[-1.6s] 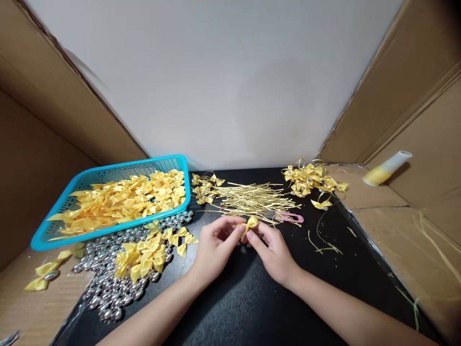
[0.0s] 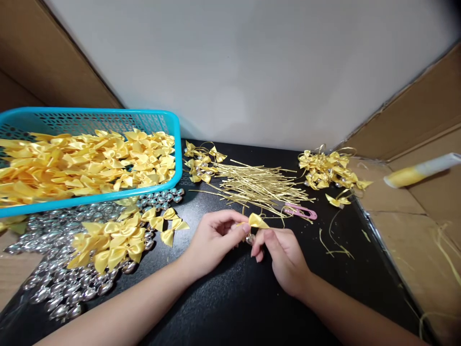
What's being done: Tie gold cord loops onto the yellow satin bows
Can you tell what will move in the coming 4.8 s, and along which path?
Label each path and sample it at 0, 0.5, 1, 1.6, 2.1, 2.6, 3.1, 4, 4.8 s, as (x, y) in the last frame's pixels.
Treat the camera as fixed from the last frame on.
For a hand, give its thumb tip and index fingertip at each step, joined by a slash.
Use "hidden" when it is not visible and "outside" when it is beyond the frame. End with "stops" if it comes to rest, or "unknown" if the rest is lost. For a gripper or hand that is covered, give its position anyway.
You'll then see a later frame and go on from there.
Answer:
yellow satin bow with silver bell and gold cord: (256, 223) (254, 222) (256, 222) (254, 221) (255, 221) (255, 221) (259, 226) (268, 236) (262, 231)
left hand: (252, 229)/(252, 232) (254, 227)/(255, 230) (252, 227)/(255, 228) (250, 224)/(252, 228) (252, 225)/(253, 229) (251, 225)/(253, 228) (254, 230)/(258, 232) (252, 249)/(259, 255) (251, 235)/(249, 239)
right hand: (265, 229)/(255, 258) (252, 239)/(254, 237) (263, 230)/(256, 239) (257, 239)/(261, 234) (252, 239)/(260, 237) (257, 235)/(256, 234) (272, 233)/(274, 243) (284, 214)/(284, 230) (277, 219)/(272, 202)

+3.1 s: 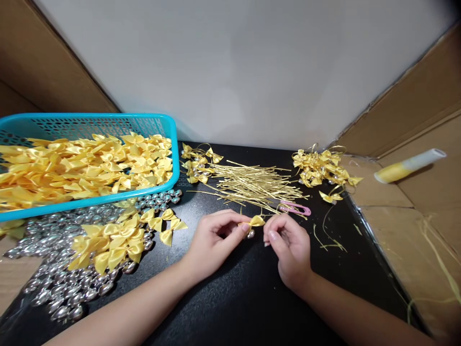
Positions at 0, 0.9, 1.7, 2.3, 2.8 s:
yellow satin bow with silver bell and gold cord: (255, 223) (263, 232) (257, 227) (254, 225) (250, 218)
left hand: (250, 227)/(254, 229) (248, 245)/(255, 251) (247, 232)/(246, 236) (249, 228)/(249, 222) (248, 223)/(246, 215)
right hand: (267, 229)/(269, 238) (277, 210)/(277, 225) (271, 215)/(266, 200) (259, 218)/(261, 214) (255, 232)/(260, 228)

